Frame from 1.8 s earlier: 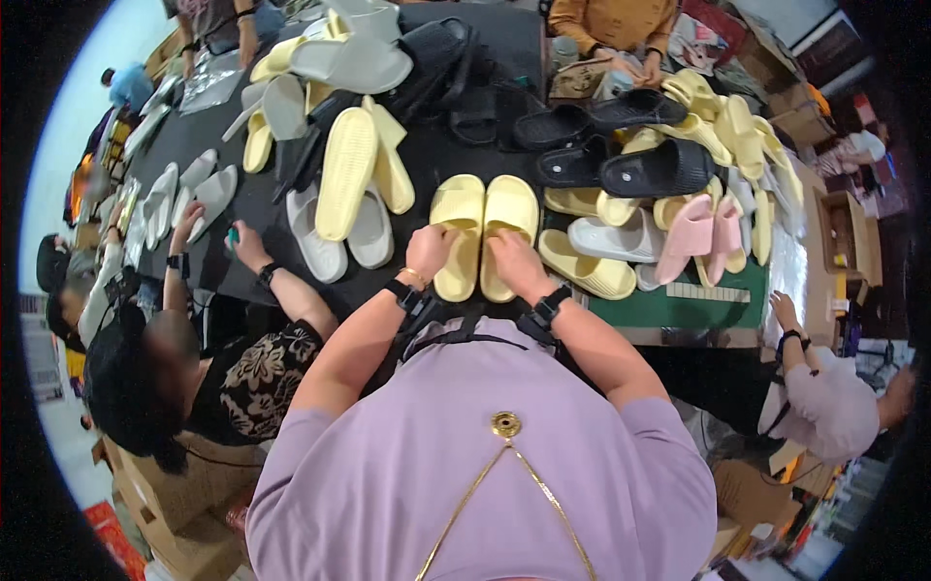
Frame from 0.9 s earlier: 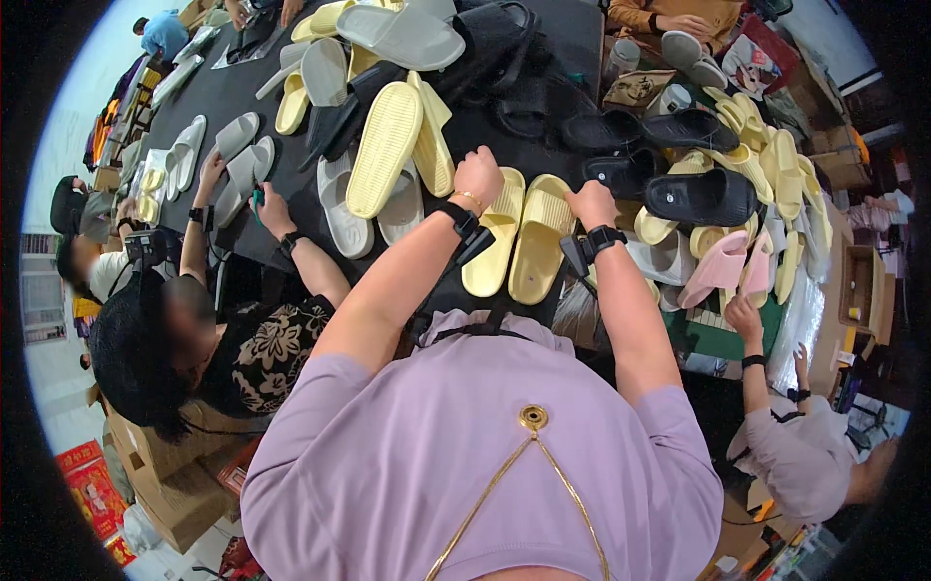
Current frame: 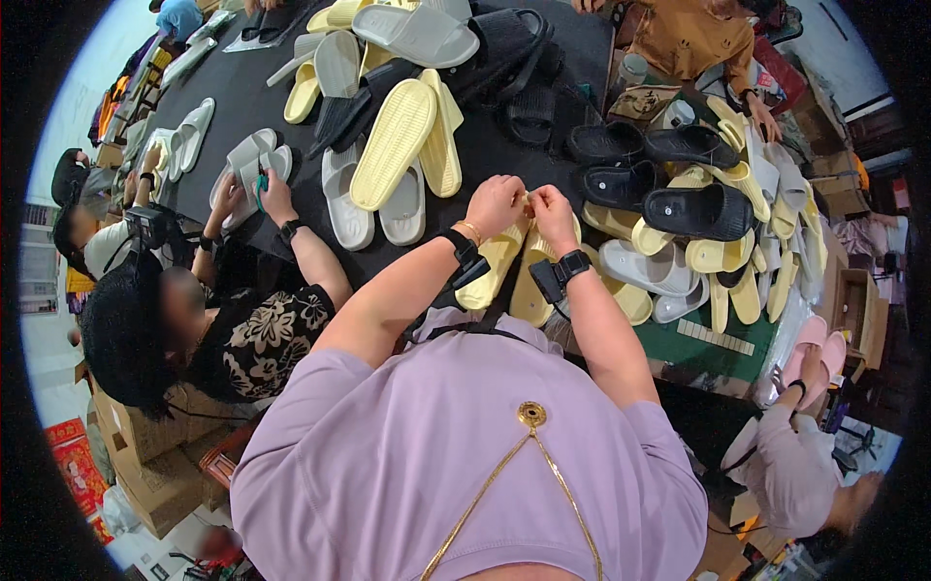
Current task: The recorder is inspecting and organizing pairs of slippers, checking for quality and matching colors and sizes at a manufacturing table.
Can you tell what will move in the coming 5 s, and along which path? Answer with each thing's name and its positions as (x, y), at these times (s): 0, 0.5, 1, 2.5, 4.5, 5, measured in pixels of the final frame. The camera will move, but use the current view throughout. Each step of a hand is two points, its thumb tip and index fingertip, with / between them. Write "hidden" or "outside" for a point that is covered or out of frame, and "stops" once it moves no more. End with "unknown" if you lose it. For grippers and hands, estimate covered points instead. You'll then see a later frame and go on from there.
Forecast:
yellow slipper (left foot): (492, 259) (492, 262) (490, 259) (710, 339) stops
yellow slipper (right foot): (541, 264) (537, 272) (533, 271) (541, 278) (702, 364) (702, 364)
yellow slipper (right foot): (393, 142) (393, 142) (393, 142) (393, 142) (393, 142) (564, 206)
yellow slipper (left foot): (441, 137) (441, 137) (441, 137) (441, 137) (467, 189) (469, 182)
left hand: (519, 196)/(515, 194) (519, 202)/(517, 200) (518, 201)/(516, 199) (441, 170)/(438, 131) (459, 186)/(450, 172) (542, 204)/(527, 201)
right hand: (532, 193)/(531, 198) (537, 197)/(535, 199) (535, 198)/(534, 198) (562, 226)/(576, 214) (578, 323)/(586, 321) (581, 327)/(584, 326)

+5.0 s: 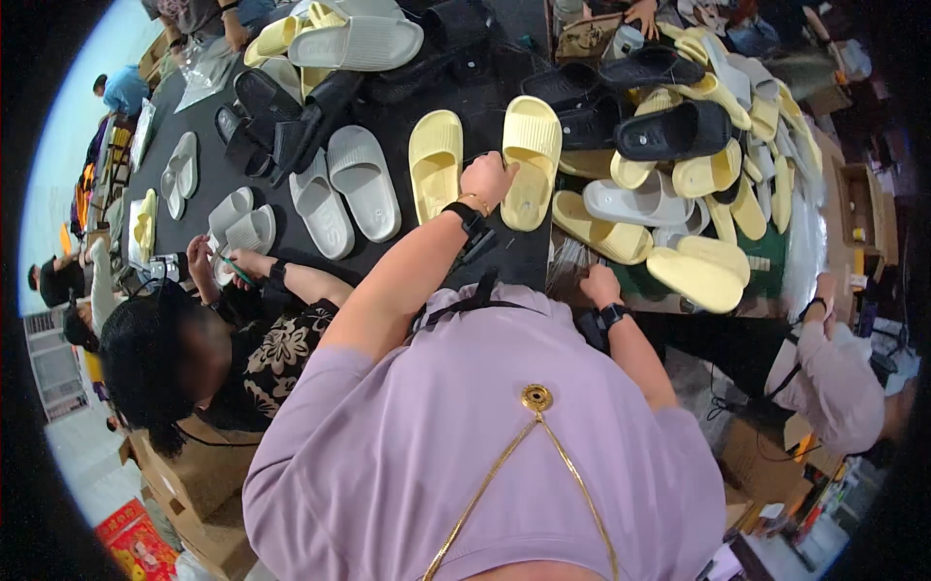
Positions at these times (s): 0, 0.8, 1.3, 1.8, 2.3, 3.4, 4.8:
yellow slipper (right foot): (529, 161) (489, 182) (493, 210) stops
yellow slipper (left foot): (435, 164) (434, 163) (438, 194) stops
left hand: (512, 166)/(497, 167) (465, 171)/(448, 167) (471, 206)/(450, 210) (564, 257)/(570, 244) (505, 179)/(514, 183) (447, 245)/(439, 258) (459, 210)/(455, 203)
right hand: (587, 278)/(590, 277) (603, 253)/(605, 259) (613, 270)/(616, 274) (600, 266)/(602, 269) (557, 236)/(548, 241) (495, 276)/(506, 275) (502, 212)/(496, 203)

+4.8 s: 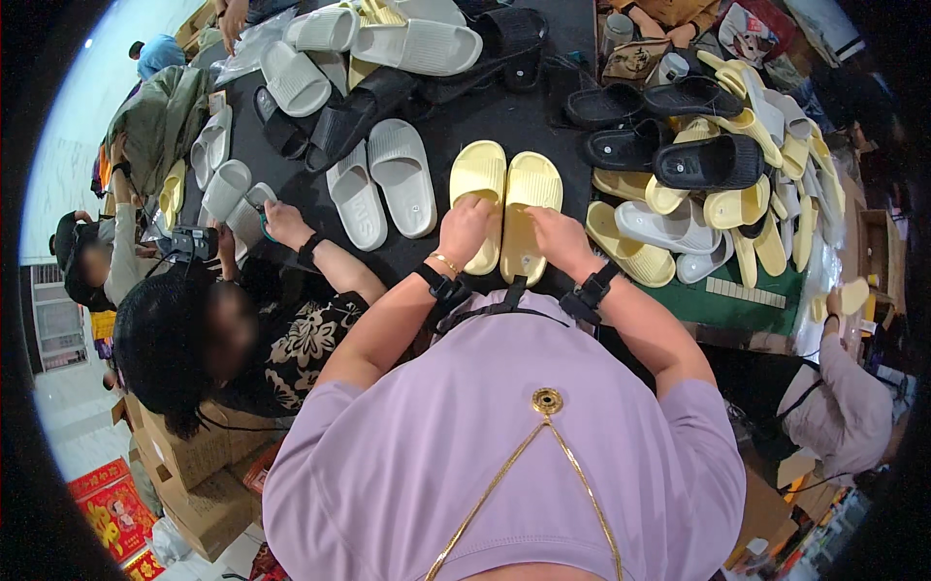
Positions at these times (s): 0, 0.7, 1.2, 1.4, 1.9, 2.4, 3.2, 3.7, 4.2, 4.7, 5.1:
yellow slipper (right foot): (529, 215) (528, 217) (529, 219) (529, 219) (529, 219) (530, 222) (532, 228) (535, 223) (548, 228) (571, 201) (768, 119)
yellow slipper (left foot): (476, 203) (477, 205) (478, 207) (478, 207) (478, 207) (479, 219) (472, 218) (477, 222) (477, 222) (521, 206) (726, 101)
light grey slipper (left foot): (355, 198) (355, 198) (355, 198) (355, 198) (355, 198) (355, 198) (355, 198) (355, 198) (351, 176) (380, 190) (438, 204)
light grey slipper (right foot): (403, 177) (403, 177) (403, 177) (403, 177) (403, 177) (403, 177) (403, 177) (403, 177) (403, 174) (430, 211) (480, 237)
left hand: (495, 216)/(491, 208) (488, 210)/(478, 202) (458, 147)/(442, 147) (456, 143)/(438, 141) (482, 135)/(481, 129) (511, 171)/(511, 167) (521, 181)/(519, 182) (434, 171)/(418, 165) (379, 175)/(362, 179) (399, 206)/(389, 209) (452, 226)/(446, 222)
right hand: (537, 223)/(532, 213) (554, 169)/(562, 169) (569, 168)/(576, 176) (562, 169)/(570, 177) (554, 156)/(557, 162) (533, 164)/(532, 168) (530, 185)/(530, 189) (565, 171)/(562, 178) (587, 168)/(602, 158) (603, 175)/(604, 159) (799, 122)/(824, 131)

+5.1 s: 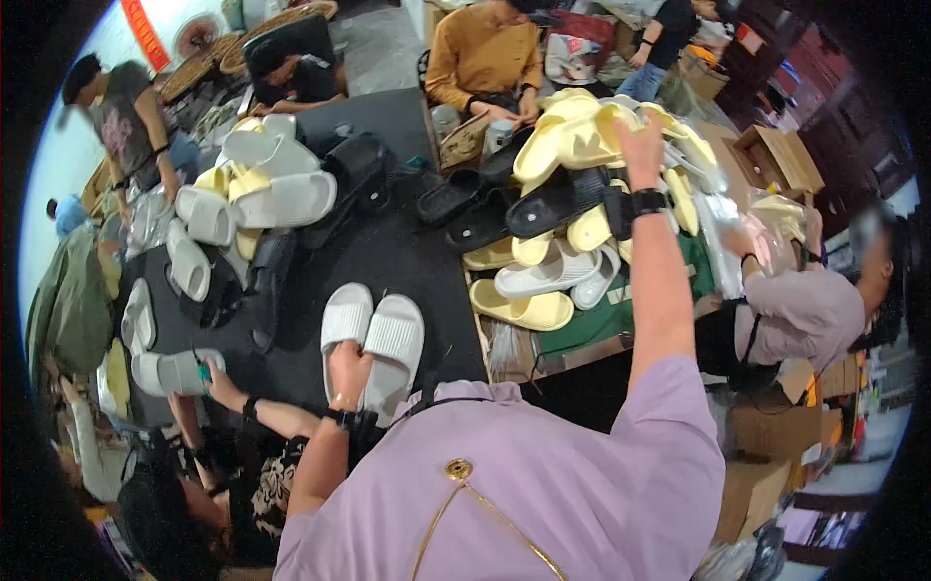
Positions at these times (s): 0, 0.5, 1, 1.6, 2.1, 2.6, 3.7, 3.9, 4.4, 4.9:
yellow slipper (right foot): (596, 134) (556, 140) stops
yellow slipper (left foot): (550, 142) (610, 177) stops
light grey slipper (left foot): (345, 337) (381, 319) (379, 326) (379, 326) (379, 326) (387, 329) (391, 327) (395, 328) (403, 335) (408, 330)
light grey slipper (right foot): (391, 353) (434, 306) (430, 312) (430, 312) (430, 312) (434, 309) (438, 308) (439, 306) (448, 308) (448, 307)
left hand: (365, 352)/(358, 350) (412, 320)/(404, 320) (435, 320)/(431, 308) (423, 317)/(418, 319) (380, 321)/(375, 323) (407, 375)/(399, 377) (407, 332)/(401, 325) (408, 328)/(380, 299) (399, 321)/(384, 305) (366, 295)/(367, 298)
right hand: (619, 121)/(646, 113) (458, 266)/(464, 257) (408, 266)/(405, 265) (420, 306)/(405, 298) (458, 281)/(458, 281) (451, 341)/(452, 340) (437, 322)/(435, 303) stops

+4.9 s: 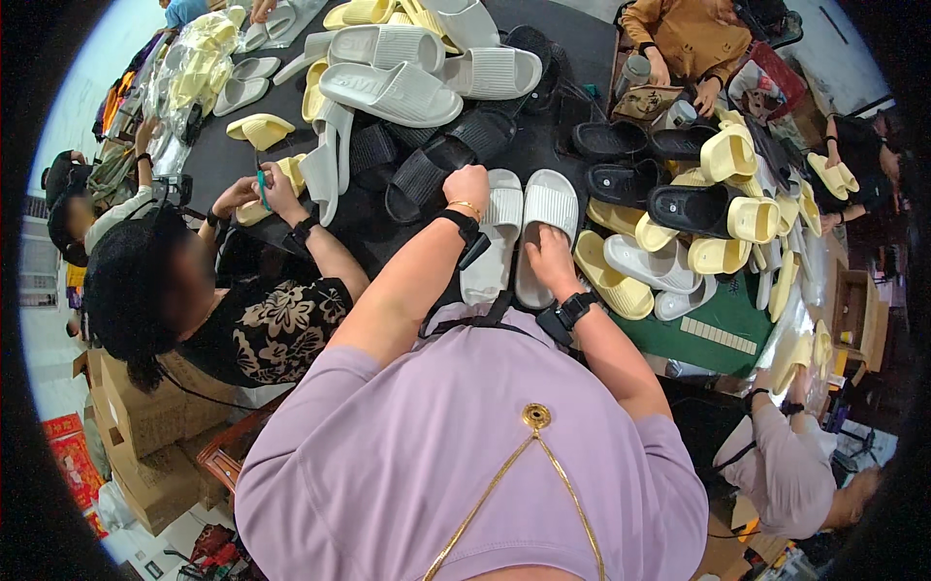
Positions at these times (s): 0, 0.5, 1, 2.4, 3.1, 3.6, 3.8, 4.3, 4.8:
left hand: (477, 180)/(476, 183) (517, 166)/(513, 166) (540, 178)/(535, 177) (533, 172)/(530, 173) (531, 185)/(529, 187) (525, 187)/(522, 185) stops
right hand: (529, 246)/(541, 228) (527, 245)/(537, 229) (526, 246)/(533, 229) (550, 238)/(547, 228) (539, 187)/(535, 183) (544, 182)/(542, 185) (540, 185)/(539, 186) (536, 191)/(535, 193) (534, 194)/(533, 197)

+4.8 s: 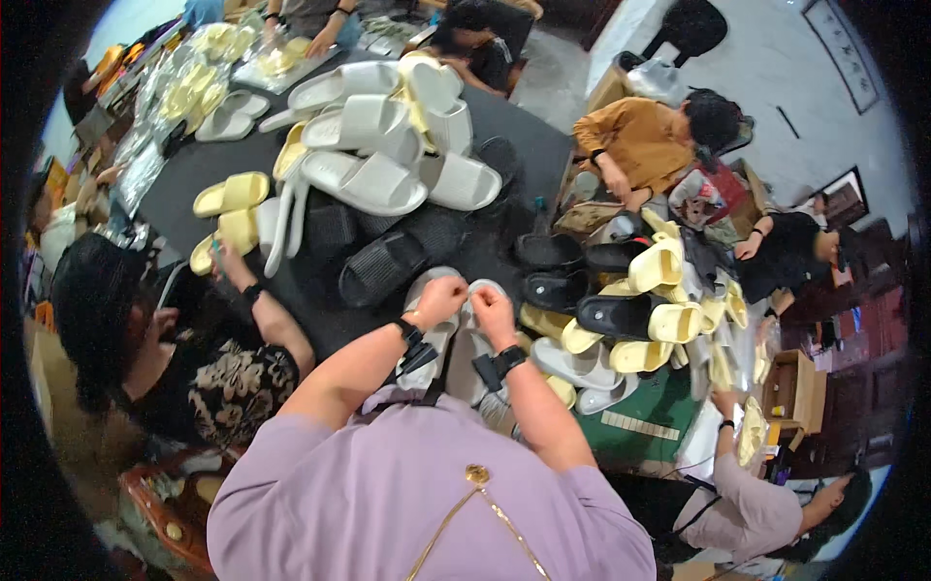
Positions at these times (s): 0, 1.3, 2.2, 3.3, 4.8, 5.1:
light grey slipper (left foot): (429, 331) (426, 322) (684, 296) hidden hidden hidden
light grey slipper (right foot): (474, 344) (490, 329) (719, 308) hidden hidden hidden
black slipper (right foot): (393, 260) (384, 266) (408, 243) (459, 316) (477, 345) (471, 339)
black slipper (left foot): hidden hidden hidden (426, 329) (430, 304) (428, 308)
left hand: (466, 294)/(465, 292) (399, 278)/(395, 270) (397, 279)/(394, 270) (428, 349)/(423, 339) (454, 328)/(442, 316) (456, 332)/(442, 321)
right hand: (473, 295)/(472, 298) (451, 330)/(476, 323) (712, 300)/(726, 299) (516, 310)/(522, 319) (507, 337)/(518, 329) (498, 321)/(511, 312)

